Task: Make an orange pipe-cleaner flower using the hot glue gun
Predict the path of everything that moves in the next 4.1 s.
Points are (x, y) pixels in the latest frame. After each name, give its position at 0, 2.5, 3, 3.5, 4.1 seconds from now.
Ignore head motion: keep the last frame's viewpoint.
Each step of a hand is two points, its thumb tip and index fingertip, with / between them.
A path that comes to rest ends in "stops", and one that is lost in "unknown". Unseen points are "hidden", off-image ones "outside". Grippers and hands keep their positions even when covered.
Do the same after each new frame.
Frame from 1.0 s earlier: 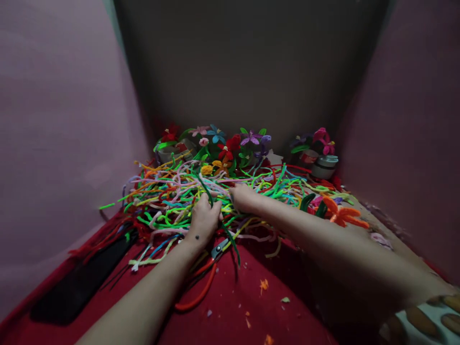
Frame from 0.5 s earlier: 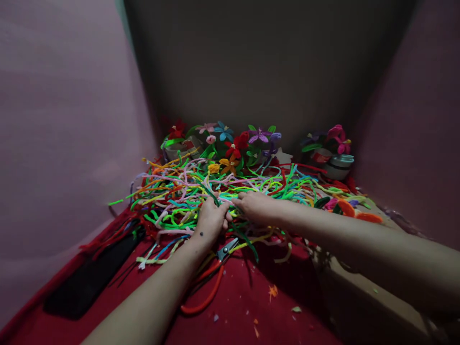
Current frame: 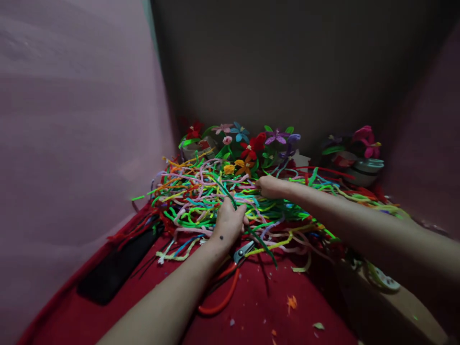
dark green pipe cleaner: hidden hidden hidden (185, 181) (186, 172)
right hand: (256, 196)/(257, 193) (176, 195)/(179, 192) (173, 198)/(174, 198) (173, 171)/(177, 174) (183, 155)/(188, 151)

